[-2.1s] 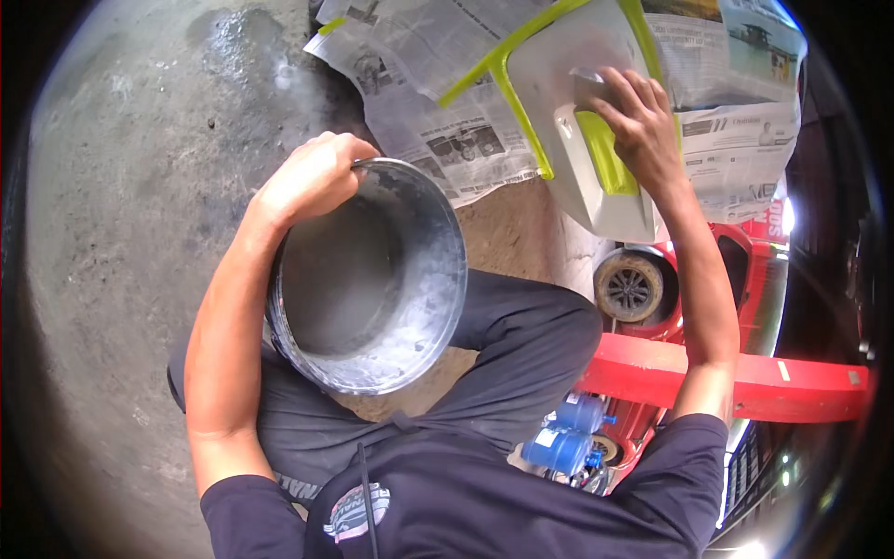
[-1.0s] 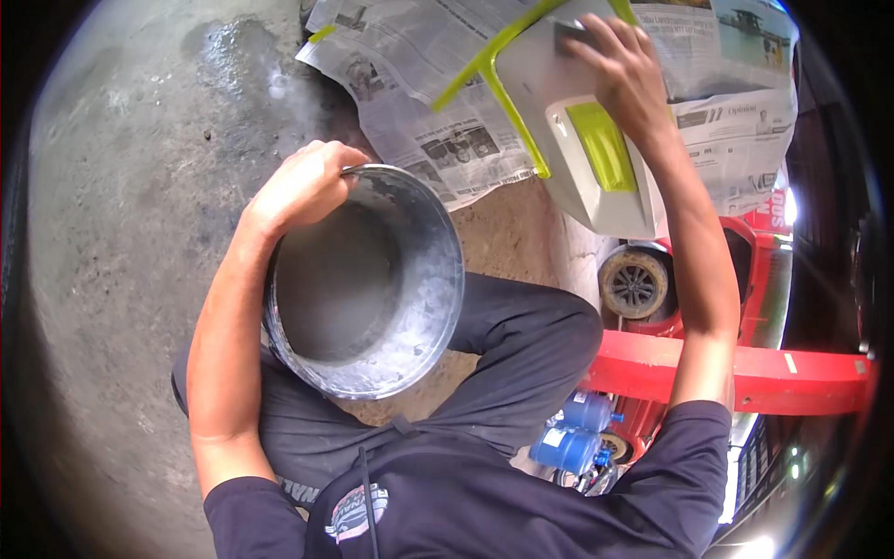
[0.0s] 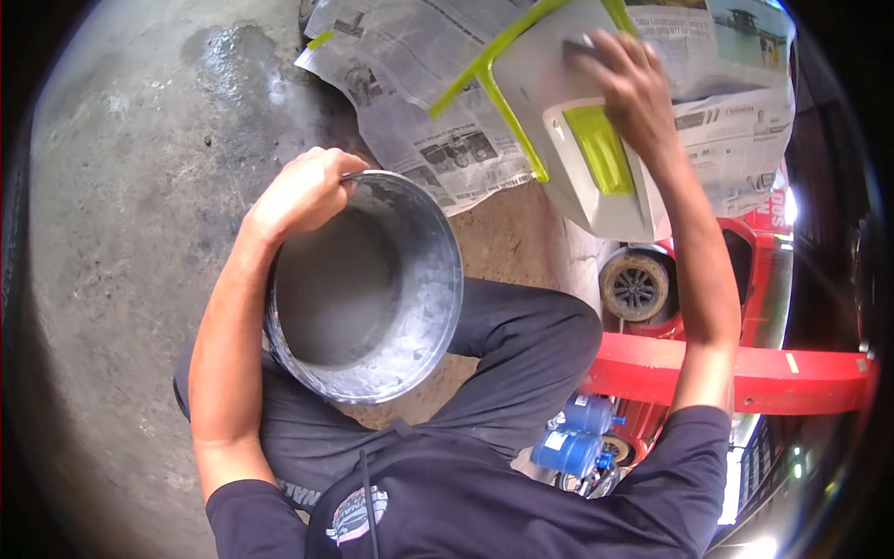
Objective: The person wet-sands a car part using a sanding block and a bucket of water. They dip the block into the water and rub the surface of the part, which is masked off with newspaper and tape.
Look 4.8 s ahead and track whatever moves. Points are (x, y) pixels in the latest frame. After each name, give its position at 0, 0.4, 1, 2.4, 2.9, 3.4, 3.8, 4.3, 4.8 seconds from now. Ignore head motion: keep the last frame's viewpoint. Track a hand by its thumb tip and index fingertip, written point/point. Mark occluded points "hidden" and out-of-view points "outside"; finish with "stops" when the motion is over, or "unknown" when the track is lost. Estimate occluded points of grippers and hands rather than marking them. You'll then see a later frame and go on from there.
sanding block wrapped in sandpaper: (581, 56) (568, 35) (580, 80) (537, 69) (548, 84) (556, 72) (551, 54) (576, 88) (557, 49)
right hand: (605, 82)/(584, 62) (603, 65)/(576, 42) (605, 100)/(581, 80) (560, 88)/(537, 72) (572, 99)/(546, 84) (587, 88)/(556, 71) (580, 72)/(554, 57) (601, 100)/(575, 83) (590, 71)/(564, 53)

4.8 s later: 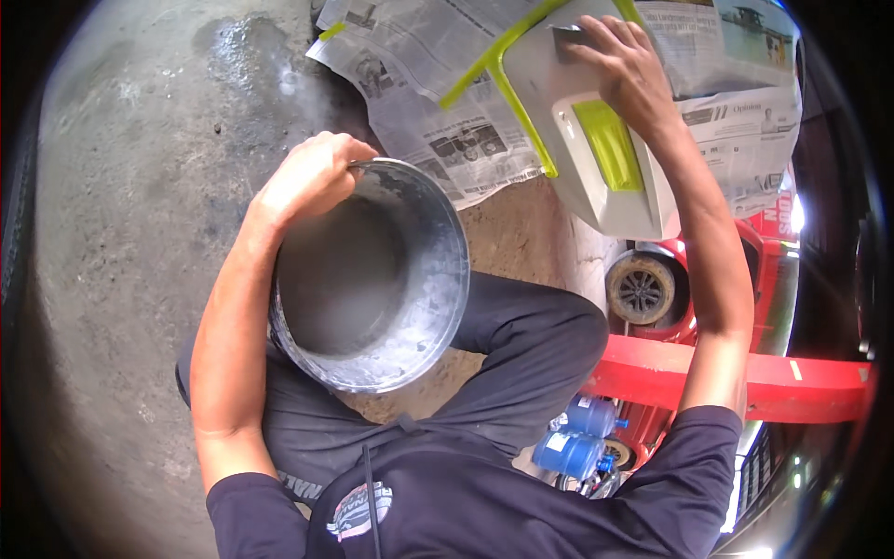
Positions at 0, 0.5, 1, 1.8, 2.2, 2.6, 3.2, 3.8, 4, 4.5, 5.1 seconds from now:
gray water bucket: (369, 275) (369, 273) (369, 274) (366, 275) (348, 271) (358, 277) (358, 265) (356, 272) stops
sanding block wrapped in sandpaper: (570, 45) (583, 87) (558, 55) (413, 261) (391, 249) (398, 252) (397, 246) stops
left hand: (356, 173)/(372, 156) (349, 173)/(376, 158) (351, 172)/(374, 160) (391, 222)/(391, 214) (298, 231)/(288, 218) (552, 33)/(547, 50) (577, 85)/(526, 40) (591, 102)/(549, 46) (580, 104)/(538, 54) (562, 98)/(514, 59) (572, 84)/(527, 37)
right hand: (602, 67)/(577, 49) (608, 103)/(582, 88) (587, 67)/(558, 55) (419, 290)/(409, 261) (392, 276)/(390, 246) (400, 281)/(400, 252) (417, 278)/(413, 255) (410, 284)/(412, 256) stops

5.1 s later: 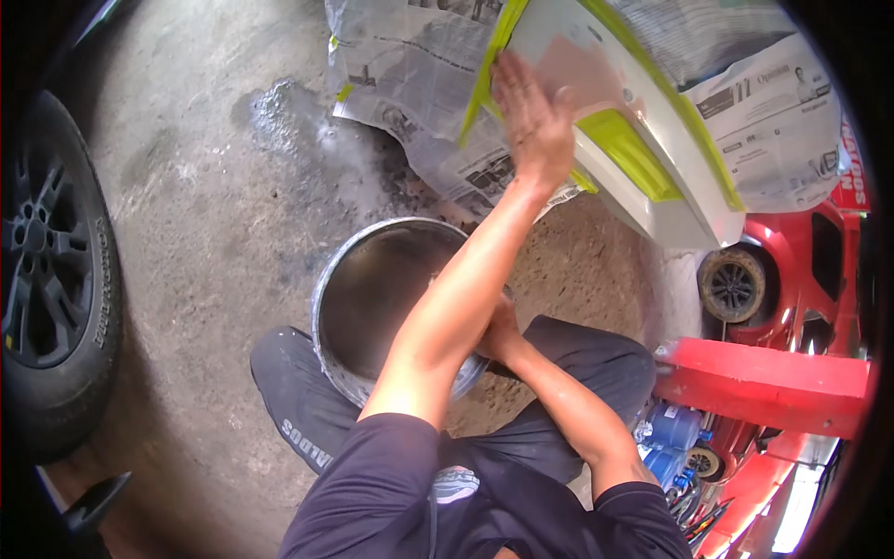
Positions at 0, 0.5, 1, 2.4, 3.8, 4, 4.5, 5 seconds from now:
left hand: (574, 96)/(514, 57) (638, 120)/(596, 53) (554, 168)/(525, 124) (560, 200)/(571, 149) (393, 204)/(383, 180) (395, 205)/(385, 184) (403, 214)/(390, 211) (401, 215)/(380, 211)
right hand: (452, 314)/(456, 292) (455, 316)/(458, 289) (449, 310)/(450, 286) (437, 312)/(431, 287) (441, 312)/(441, 281) (440, 308)/(442, 277) (441, 305)/(445, 273) (436, 297)/(444, 267)

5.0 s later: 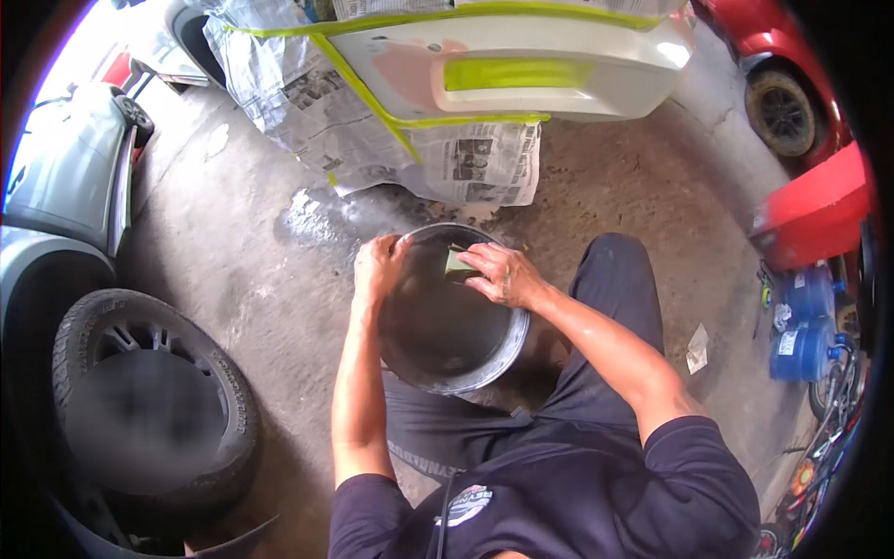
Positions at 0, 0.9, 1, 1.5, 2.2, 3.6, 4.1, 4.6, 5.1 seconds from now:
gray water bucket: (450, 307) (437, 328) (436, 330) (434, 328) (450, 317) (445, 318) stops
sanding block wrapped in sandpaper: (460, 263) (435, 204) (435, 210) (440, 234) (467, 209) (416, 121) (407, 88) (414, 106) (408, 98)
left hand: (409, 238)/(399, 244) (392, 256)/(379, 257) (392, 257)/(377, 258) (390, 259)/(376, 259) (428, 252)/(430, 239) (417, 248)/(414, 232) stops
right hand: (470, 283)/(463, 257) (445, 211)/(430, 183) (443, 217)/(428, 190) (447, 243)/(434, 220) (469, 207)/(473, 190) (398, 126)/(435, 121) (387, 95)/(434, 90) (384, 111)/(429, 101) (385, 105)/(436, 95)

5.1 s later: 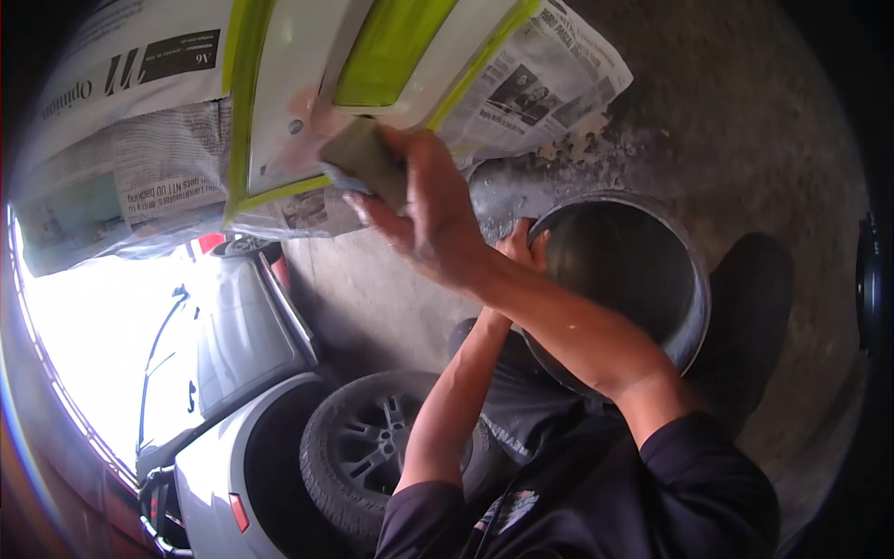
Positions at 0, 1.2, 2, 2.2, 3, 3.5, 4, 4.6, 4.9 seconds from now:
sanding block wrapped in sandpaper: (365, 164) (363, 158) (436, 155) (437, 151) (394, 150) (387, 148) (418, 148) (380, 151) (372, 154)
right hand: (358, 190)/(384, 130) (364, 193)/(388, 132) (428, 180)/(454, 127) (429, 178)/(459, 131) (395, 182)/(412, 124) (385, 180)/(401, 123) (416, 175)/(434, 126) (376, 179)/(397, 125) (365, 185)/(383, 126)

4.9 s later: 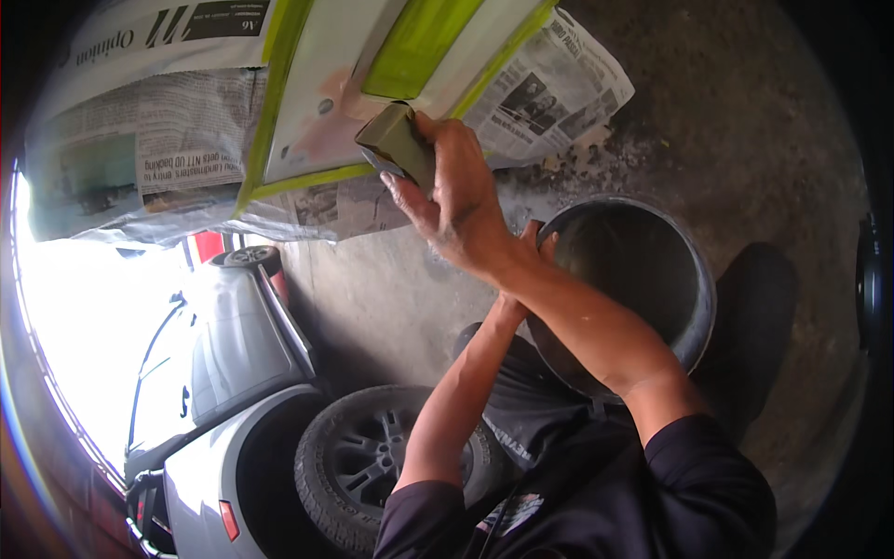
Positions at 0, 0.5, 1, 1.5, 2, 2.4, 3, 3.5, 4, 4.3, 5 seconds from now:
sanding block wrapped in sandpaper: (395, 145) (386, 149) (376, 143) (396, 147) (397, 152) (402, 151) (408, 152) (403, 153) (408, 153) (413, 152) (443, 154)
right hand: (386, 176)/(409, 118) (387, 179)/(404, 123) (377, 181)/(394, 120) (384, 180)/(407, 122) (397, 180)/(415, 122) (396, 182)/(417, 127) (397, 183)/(429, 125) (398, 185)/(420, 128) (405, 186)/(427, 127) (410, 183)/(430, 130) (433, 183)/(459, 127)

